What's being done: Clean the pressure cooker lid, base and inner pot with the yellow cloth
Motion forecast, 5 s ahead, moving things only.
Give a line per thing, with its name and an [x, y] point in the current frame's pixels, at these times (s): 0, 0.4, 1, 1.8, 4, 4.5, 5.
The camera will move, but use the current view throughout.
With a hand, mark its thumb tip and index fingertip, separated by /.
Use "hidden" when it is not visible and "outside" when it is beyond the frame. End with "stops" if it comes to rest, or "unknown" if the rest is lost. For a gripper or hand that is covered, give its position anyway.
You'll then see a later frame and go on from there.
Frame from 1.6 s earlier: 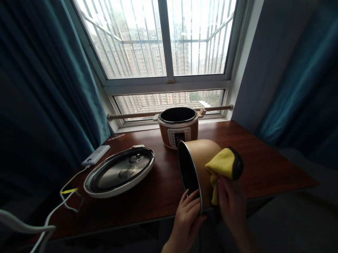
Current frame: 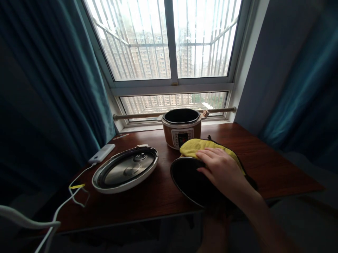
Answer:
golden inner pot: [201, 180] [205, 179] [203, 177] [200, 177] [203, 168] [201, 167] [200, 167]
yellow cloth with black trim: [207, 149] [191, 156] [208, 174] [209, 173] [184, 192] [182, 188] [181, 183]
left hand: [230, 218]/[229, 201] [186, 174]/[195, 167] [218, 149]/[218, 143] [214, 149]/[213, 145] [185, 193]/[181, 182] unknown
right hand: [197, 167]/[194, 156] [207, 167]/[199, 167] [232, 170]/[229, 164] [215, 202]/[205, 193] [218, 192]/[212, 182] [214, 193]/[209, 192] [213, 183]/[205, 181]

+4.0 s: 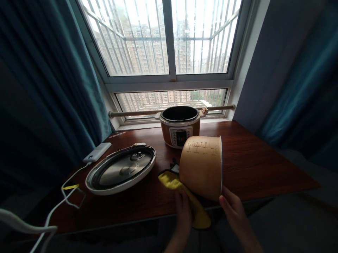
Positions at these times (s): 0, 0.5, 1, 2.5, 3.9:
golden inner pot: [202, 167] [200, 166] [199, 167] [203, 164] [203, 160]
yellow cloth with black trim: [182, 191] [181, 187] [179, 183] [182, 184] [197, 182]
right hand: [218, 193]/[211, 182] [214, 193]/[208, 192] [213, 184]/[204, 181] [219, 190]/[214, 185] [220, 184]/[215, 186]

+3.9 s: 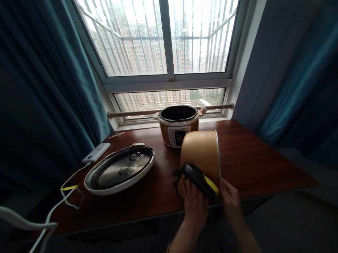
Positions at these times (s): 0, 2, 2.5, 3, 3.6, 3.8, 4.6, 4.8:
yellow cloth with black trim: [195, 181] [185, 182] [184, 181] [184, 181] [187, 184] [192, 184] [183, 178] [185, 178]
left hand: [205, 195]/[205, 183] [188, 180]/[183, 173] unknown
right hand: [217, 183]/[213, 185] [216, 183]/[212, 175] [221, 180]/[216, 181] [215, 173]/[209, 175] [219, 183]/[216, 190] [219, 181]/[216, 190] [218, 167]/[212, 163] [217, 174]/[213, 168]

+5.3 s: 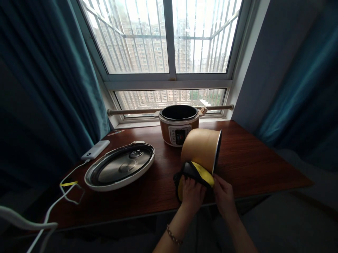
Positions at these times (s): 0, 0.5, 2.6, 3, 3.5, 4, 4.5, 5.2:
golden inner pot: [201, 152] [210, 159] [198, 175] [197, 176] [199, 177] [198, 176] [195, 173] [193, 176]
yellow cloth with black trim: [194, 176] [189, 177] [190, 175] [175, 180] [184, 167] [174, 179] [201, 176] [211, 182]
left hand: [203, 186]/[202, 180] [190, 176]/[185, 164] [195, 193]/[199, 178] [174, 174]/[177, 163] [193, 163]/[198, 156] [170, 166]/[172, 160] [215, 195]/[216, 175] [174, 173]/[164, 164]
right hand: [212, 178]/[207, 172] [226, 182]/[225, 182] unknown

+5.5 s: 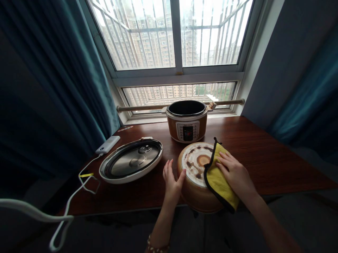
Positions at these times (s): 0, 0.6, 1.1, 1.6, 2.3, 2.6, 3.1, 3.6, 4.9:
golden inner pot: [202, 174] [204, 179] [206, 176] [206, 175] [201, 171] [203, 171] [204, 174] [209, 174] [206, 173]
yellow cloth with black trim: [220, 177] [202, 160] [215, 151] [230, 150] [216, 179] [212, 179] [225, 172] [199, 169] [185, 168]
left hand: [183, 170]/[173, 160] [182, 169]/[172, 160] [183, 169]/[172, 159] [182, 169]/[174, 159] [183, 169]/[178, 161] [183, 169]/[178, 161] [182, 169]/[178, 161] [181, 170]/[176, 162] [181, 157]/[182, 148]
right hand: [217, 163]/[214, 158] [192, 149]/[188, 144] [210, 140]/[206, 142] [229, 142]/[219, 144] [211, 192]/[207, 179] [204, 198]/[201, 186] [220, 155]/[215, 151] [189, 176]/[181, 166] [234, 174]/[234, 160]

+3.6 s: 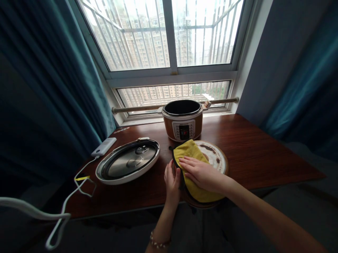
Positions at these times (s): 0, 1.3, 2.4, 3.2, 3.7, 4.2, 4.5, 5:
golden inner pot: [205, 171] [202, 169] [206, 163] stops
yellow cloth with black trim: [194, 166] [182, 166] [203, 178] [209, 168] [209, 168] [209, 168] [209, 168] [218, 177]
left hand: [177, 168]/[172, 160] [177, 155]/[178, 147] [204, 200]/[208, 183] [189, 193]/[185, 176] [215, 206]/[215, 179] outside/[329, 242] outside/[278, 252] [185, 196]/[188, 179]
right hand: [185, 173]/[177, 164] [228, 169]/[228, 156] [228, 183]/[228, 167] [182, 187]/[187, 186] [174, 199]/[170, 196] [172, 193]/[174, 190] [183, 189]/[185, 191] [218, 178]/[210, 164]

